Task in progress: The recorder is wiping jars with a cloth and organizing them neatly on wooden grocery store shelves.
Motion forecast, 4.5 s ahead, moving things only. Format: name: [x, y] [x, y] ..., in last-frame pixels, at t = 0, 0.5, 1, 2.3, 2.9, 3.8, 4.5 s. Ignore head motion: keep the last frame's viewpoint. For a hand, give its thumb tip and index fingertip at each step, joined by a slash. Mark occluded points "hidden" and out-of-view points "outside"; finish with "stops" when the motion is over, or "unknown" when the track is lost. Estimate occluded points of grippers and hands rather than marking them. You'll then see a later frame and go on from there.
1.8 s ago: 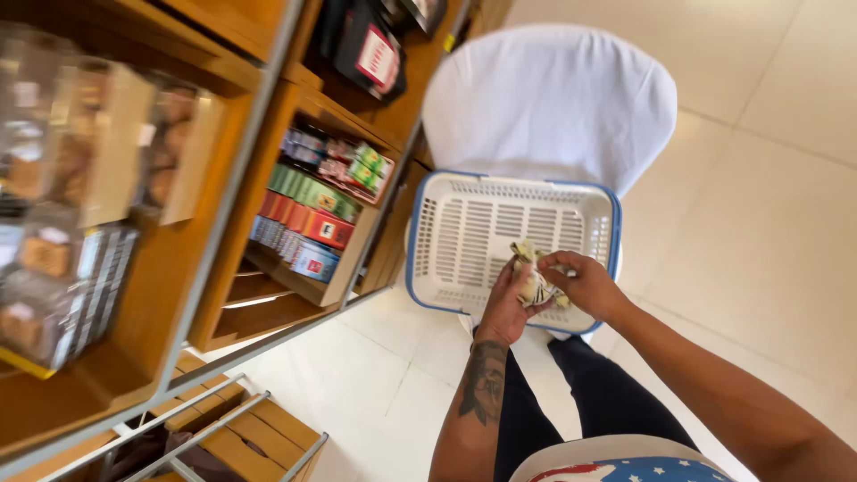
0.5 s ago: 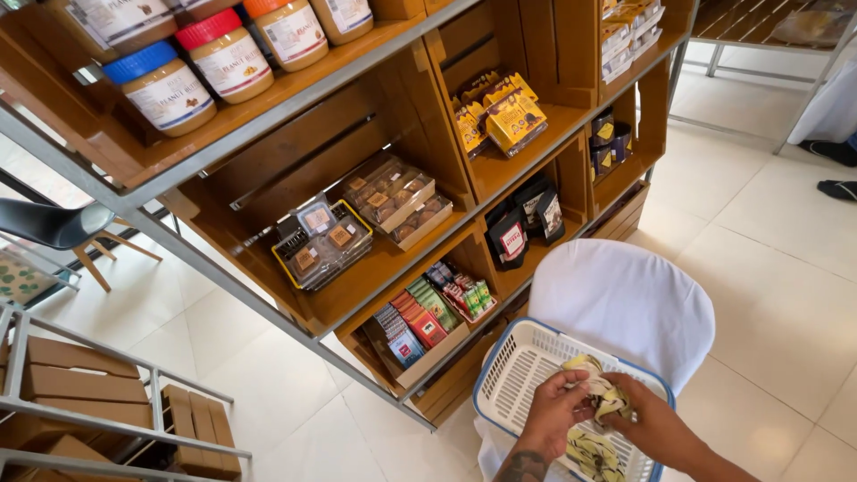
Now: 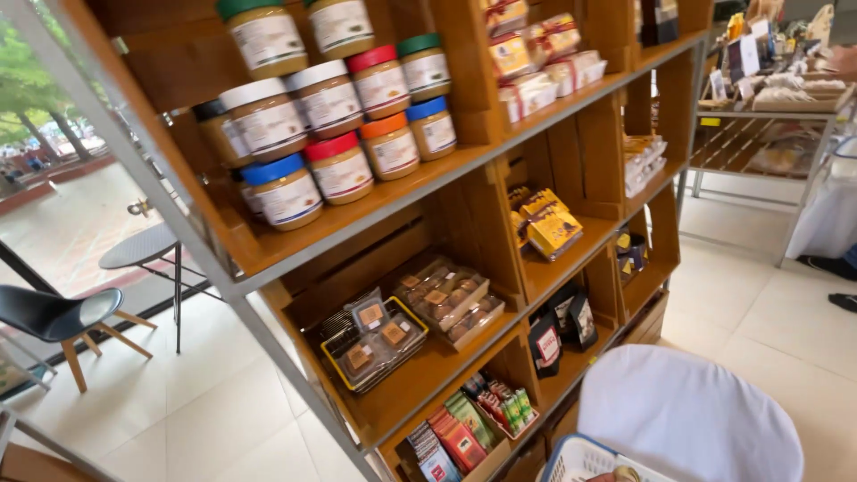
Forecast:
yellow striped cloth: outside [543, 475] [520, 478] outside [530, 446] [513, 383] [450, 329]

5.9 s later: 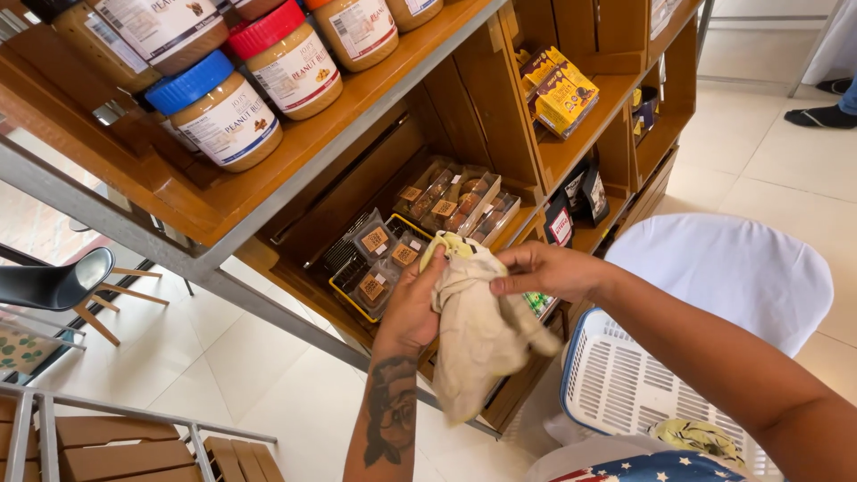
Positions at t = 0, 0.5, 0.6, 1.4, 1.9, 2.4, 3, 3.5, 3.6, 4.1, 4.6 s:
yellow striped cloth: [475, 325] [488, 285] [498, 280] [475, 92] [434, 71] [440, 67] [631, 198] [654, 282] [657, 282] [691, 335] [651, 388]
green-lidded peanut butter jar: outside outside outside outside outside outside [521, 172] [628, 278] [623, 280] [643, 322] [627, 370]
left hand: [438, 257]/[458, 252] [423, 255]/[427, 245] [430, 253]/[432, 243] [319, 45]/[279, 17] outside outside [579, 217]/[503, 143] [658, 316]/[611, 237] [655, 318]/[608, 244] [654, 354]/[633, 298] [633, 400]/[617, 358]
right hand: [495, 292]/[481, 284] [526, 272]/[526, 278] [531, 243]/[521, 255] [474, 123]/[470, 69] [423, 129]/[408, 70] [425, 115]/[408, 59] [609, 246]/[605, 186] [655, 251]/[630, 255] [653, 264]/[634, 259] [674, 324]/[671, 316] [646, 384]/[649, 376]

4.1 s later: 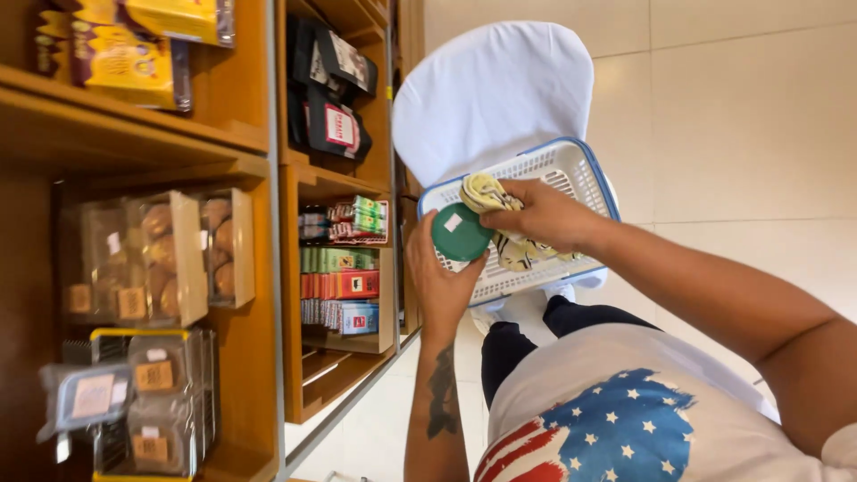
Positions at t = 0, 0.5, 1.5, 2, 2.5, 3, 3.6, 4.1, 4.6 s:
yellow striped cloth: [506, 221] [508, 231] [487, 236] [366, 237] outside outside hidden hidden hidden
green-lidded peanut butter jar: [459, 234] [483, 237] [481, 214] stops
left hand: [487, 253]/[435, 213] [501, 252]/[469, 222] [489, 253]/[476, 240] [377, 275]/[349, 251] outside unknown
right hand: [485, 222]/[479, 209] [502, 231]/[501, 219] [484, 249]/[480, 236] [384, 255]/[359, 236] outside unknown

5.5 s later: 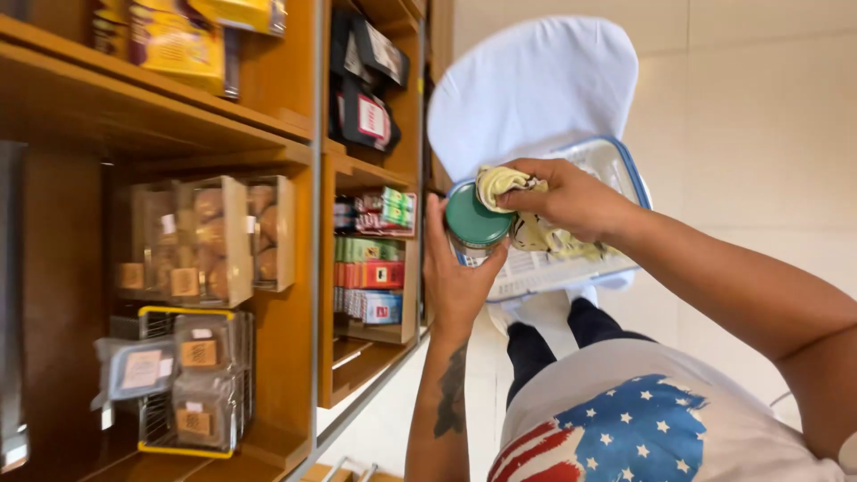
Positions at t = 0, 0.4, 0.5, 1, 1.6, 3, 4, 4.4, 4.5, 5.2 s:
yellow striped cloth: [516, 204] [526, 246] [526, 252] [517, 233] [519, 232] [122, 437] outside [332, 324] [409, 287] [566, 251]
green-lidded peanut butter jar: [478, 217] [506, 255] [506, 260] [495, 247] stops
white-lidded peanut butter jar: hidden hidden hidden hidden hidden hidden hidden [228, 435] [350, 327] [545, 257]
left hand: [507, 242]/[432, 198] [525, 267]/[488, 233] [525, 269]/[490, 239] [506, 254]/[479, 229] [505, 256]/[477, 226] outside unknown
right hand: [504, 202]/[493, 182] [523, 245]/[519, 232] [520, 250]/[519, 236] [513, 229]/[516, 221] [511, 229]/[513, 218] [153, 458]/[9, 432] outside [348, 312]/[286, 283] [411, 284]/[364, 261] [561, 248]/[554, 239]

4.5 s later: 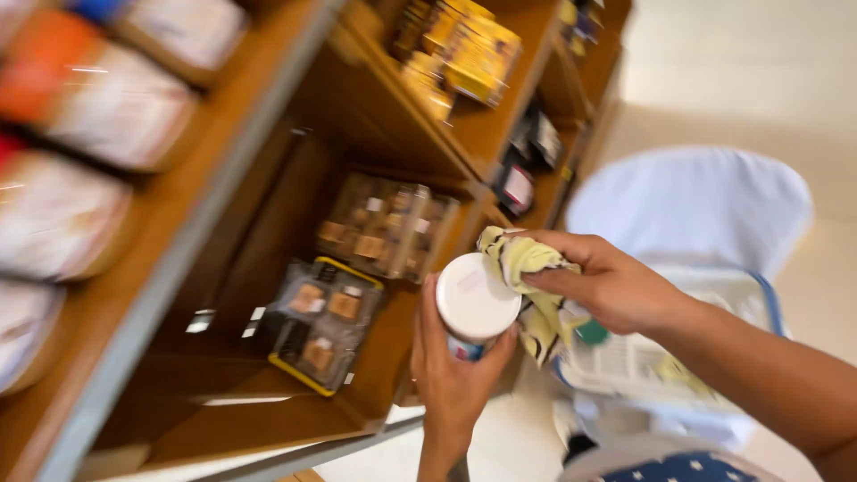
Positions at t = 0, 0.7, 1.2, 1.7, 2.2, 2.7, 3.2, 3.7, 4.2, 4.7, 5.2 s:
yellow striped cloth: [534, 285] [663, 354] [658, 328] [653, 328] [610, 307] [544, 250] [367, 227] [118, 74] [142, 93] [465, 166] [659, 285]
white-lidded peanut butter jar: [478, 299] [637, 353] [637, 328] [635, 321] stops
white-lidded peanut butter jar: outside outside outside outside outside outside outside outside outside [367, 199] [618, 283]
left hand: [512, 330]/[429, 281] [644, 371]/[626, 321] [636, 325]/[638, 300] [619, 349]/[618, 308] [604, 322]/[605, 287] [538, 282]/[529, 230] [361, 306]/[294, 241] [15, 113]/outside outside [419, 237]/[209, 219] [640, 313]/[598, 252]
right hand: [538, 282]/[507, 255] [658, 349]/[653, 338] [657, 325]/[658, 317] [654, 324]/[654, 315] [611, 313]/[605, 295] [545, 260]/[529, 229] [376, 256]/[334, 197] [140, 125]/[66, 16] [135, 103]/[68, 5] [471, 173]/[434, 138] [662, 285]/[642, 260]

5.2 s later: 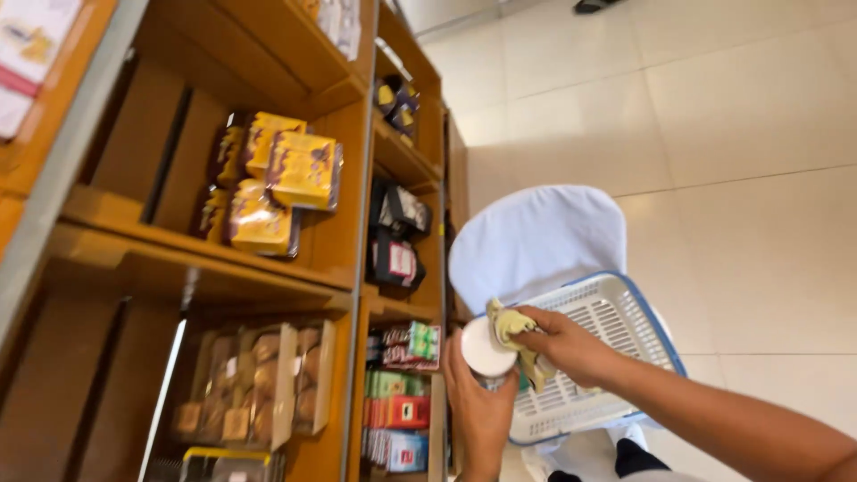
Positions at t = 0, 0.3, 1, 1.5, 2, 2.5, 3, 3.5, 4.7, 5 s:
yellow striped cloth: [520, 339] [562, 336] [585, 325] [555, 313] [554, 326] [435, 323] [106, 400] outside [437, 311] [534, 304]
white-lidded peanut butter jar: [487, 349] [541, 345] [570, 325] [542, 319] [537, 325] [537, 325] [537, 325] [537, 325] [537, 325] hidden
red-lidded peanut butter jar: outside outside outside outside outside outside outside outside [377, 324] [499, 316]
left hand: [516, 370]/[458, 329] [562, 366]/[521, 321] [581, 338]/[559, 298] [555, 332]/[535, 299] [553, 343]/[533, 314] [436, 362]/[406, 324] outside outside [418, 345]/[321, 326] [524, 336]/[476, 299]
right hand: [521, 339]/[499, 318] [563, 335]/[556, 323] [580, 314]/[579, 302] [551, 314]/[551, 303] [551, 323]/[546, 313] [438, 328]/[418, 312] [114, 421]/[25, 386] outside [436, 303]/[411, 275] [537, 299]/[519, 287]

